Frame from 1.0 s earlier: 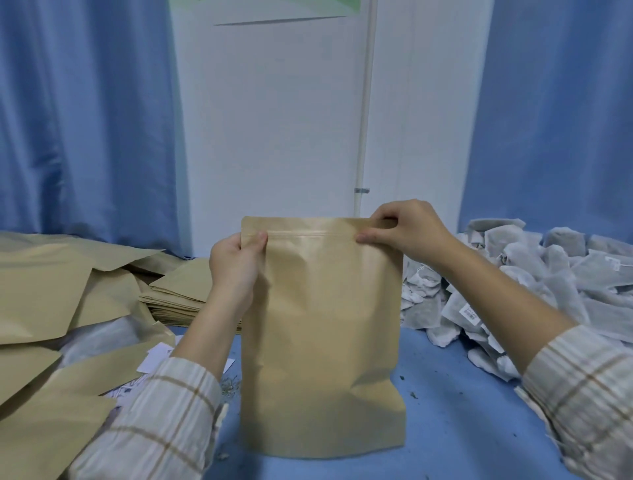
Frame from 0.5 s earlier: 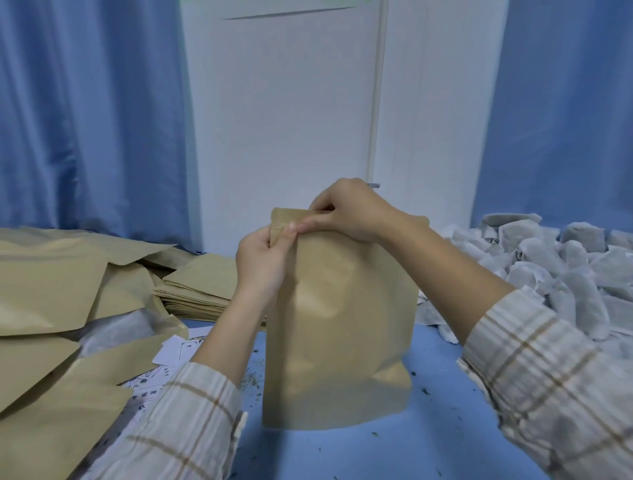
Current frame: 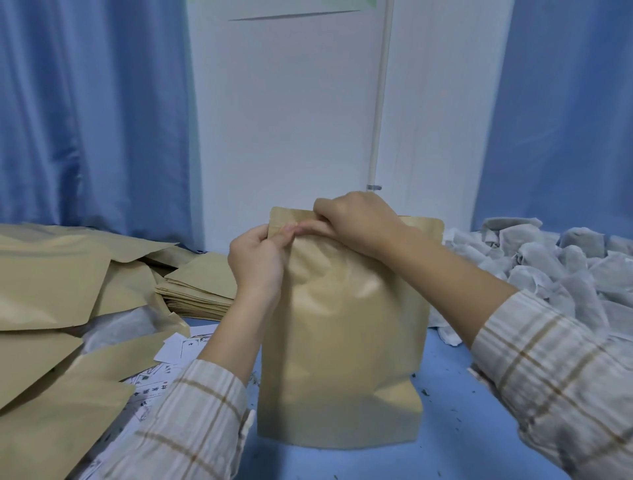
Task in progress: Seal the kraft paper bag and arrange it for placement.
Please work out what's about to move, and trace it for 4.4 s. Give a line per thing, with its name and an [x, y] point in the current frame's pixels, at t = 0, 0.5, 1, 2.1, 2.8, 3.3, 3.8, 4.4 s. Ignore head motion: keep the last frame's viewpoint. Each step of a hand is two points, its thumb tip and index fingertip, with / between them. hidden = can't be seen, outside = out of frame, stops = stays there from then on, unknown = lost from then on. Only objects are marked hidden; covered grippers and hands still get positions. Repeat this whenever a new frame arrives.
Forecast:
kraft paper zip pouch: [346, 329] [319, 332] [326, 312] [330, 334] [338, 330] [333, 316] [330, 315] [326, 320]
left hand: [293, 223]/[296, 232] [273, 221]/[276, 229] [277, 226]/[281, 233] [345, 225]/[336, 228] [366, 234]/[344, 236] [357, 224]/[323, 227] [355, 226]/[345, 233] [370, 219]/[353, 230]
right hand: [294, 225]/[331, 219] [336, 231]/[350, 219] [350, 292]/[352, 266] [362, 252]/[375, 246] [367, 245]/[379, 234] [357, 233]/[371, 217] [355, 235]/[371, 235] [367, 229]/[374, 227]

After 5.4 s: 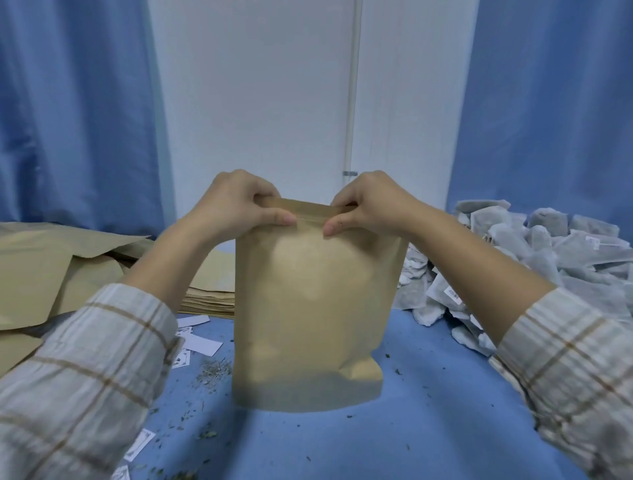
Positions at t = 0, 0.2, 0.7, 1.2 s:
kraft paper zip pouch: [312, 305] [310, 302] [294, 304] [289, 316]
left hand: [300, 216]/[282, 211] [301, 214]/[283, 213] [249, 213]/[237, 201] [263, 345]/[256, 344]
right hand: [318, 232]/[345, 224] [321, 229]/[339, 223] [347, 236]/[354, 213] [328, 321]/[328, 300]

